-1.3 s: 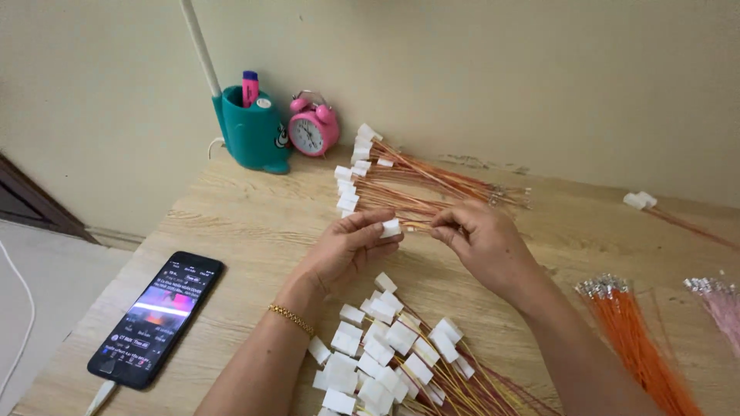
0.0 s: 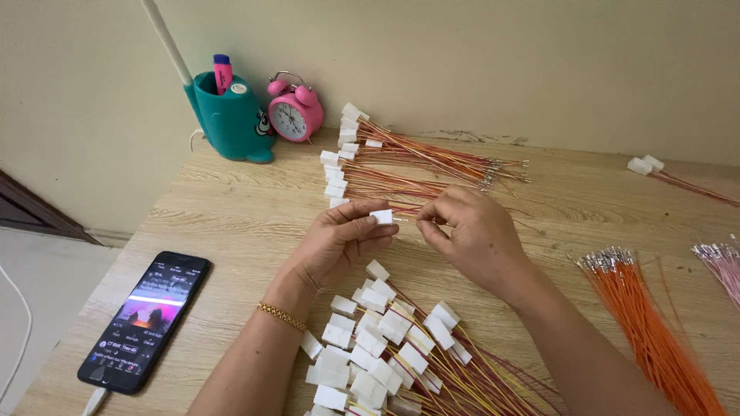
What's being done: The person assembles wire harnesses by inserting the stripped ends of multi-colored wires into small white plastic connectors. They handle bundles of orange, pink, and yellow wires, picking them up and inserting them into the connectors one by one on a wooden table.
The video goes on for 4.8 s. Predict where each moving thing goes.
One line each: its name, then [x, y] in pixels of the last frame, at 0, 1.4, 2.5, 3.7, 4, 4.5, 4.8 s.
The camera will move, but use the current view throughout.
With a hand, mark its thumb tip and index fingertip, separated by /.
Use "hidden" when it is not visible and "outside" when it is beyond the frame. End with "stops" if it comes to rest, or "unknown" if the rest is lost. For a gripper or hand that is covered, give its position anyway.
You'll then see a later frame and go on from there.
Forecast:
white connector with wires: [382, 217] [383, 220] [383, 221] [366, 218] [358, 220] [351, 224] [351, 224]
left hand: [375, 222]/[383, 203] [375, 224]/[384, 208] [377, 225]/[384, 209] [358, 237]/[374, 227] [345, 245]/[355, 215] [340, 238]/[350, 222] [343, 228]/[354, 215]
right hand: [422, 223]/[424, 225] [414, 227]/[416, 225] [409, 226]/[412, 228] [445, 206]/[442, 202] [723, 225]/[723, 221] outside outside

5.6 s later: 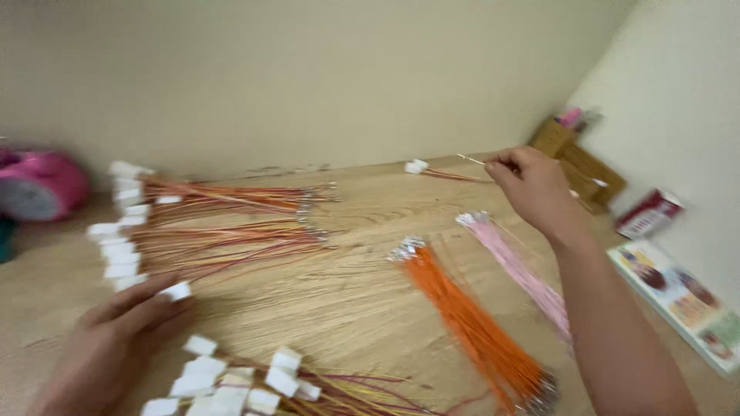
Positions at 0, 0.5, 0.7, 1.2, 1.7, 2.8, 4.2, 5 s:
white connector with wires: [177, 291] [174, 278] [179, 277] [182, 277] [186, 278] [190, 278] [117, 276] [122, 278]
white connector with wires: hidden hidden hidden hidden hidden hidden [279, 357] [247, 294]
pink wire with metal terminal: [483, 163] [231, 256] [222, 263] [218, 269] [212, 274] [205, 279] hidden hidden
left hand: [169, 303]/[179, 280] [170, 283]/[177, 262] [171, 283]/[180, 262] [172, 282]/[184, 263] [176, 284]/[188, 264] [180, 282]/[191, 262] [145, 270]/[138, 247] [240, 304]/[253, 273]
right hand: [489, 167]/[485, 166] [242, 257]/[244, 256] [230, 266]/[235, 265] [226, 270]/[230, 270] [220, 275]/[221, 274] [207, 277]/[213, 279] [293, 373]/[314, 363] [285, 313]/[287, 318]

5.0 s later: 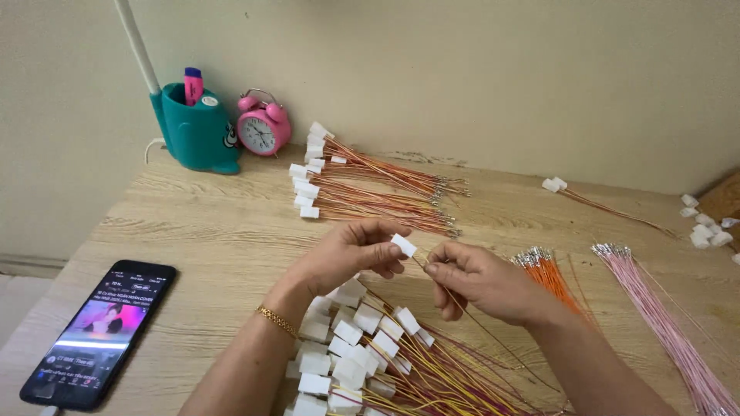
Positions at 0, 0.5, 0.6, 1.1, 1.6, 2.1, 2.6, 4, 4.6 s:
white connector with wires: [404, 245] [360, 226] [358, 228] [348, 229] [353, 232] [343, 219] [343, 217] [348, 221] [347, 222]
pink wire with metal terminal: hidden hidden hidden hidden [617, 250] [385, 226] [367, 219] stops
left hand: [399, 250]/[409, 231] [350, 218]/[351, 211] [350, 219]/[353, 211] [346, 219]/[347, 220] [346, 227]/[353, 222] [334, 213]/[342, 207] [334, 213]/[342, 208] [340, 215]/[348, 212] [339, 217]/[347, 212]
right hand: [431, 269]/[427, 276] [534, 308]/[527, 324] [543, 284]/[537, 295] [576, 275]/[595, 292] [616, 258]/[619, 265] [396, 232]/[389, 226] [376, 224]/[374, 220] [374, 222]/[374, 222] [372, 226]/[372, 227]

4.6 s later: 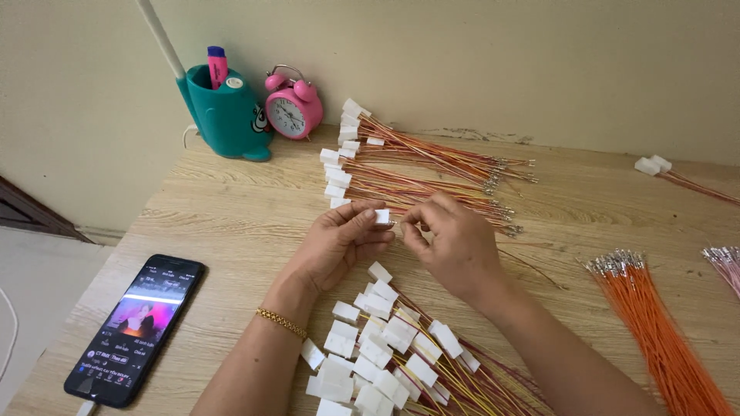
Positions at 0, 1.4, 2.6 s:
white connector with wires: [382, 216] [387, 223] [336, 208]
left hand: [372, 211]/[382, 204] [382, 216]/[386, 209] [333, 220]/[340, 203]
right hand: [408, 225]/[408, 227] [399, 228]/[402, 230] outside

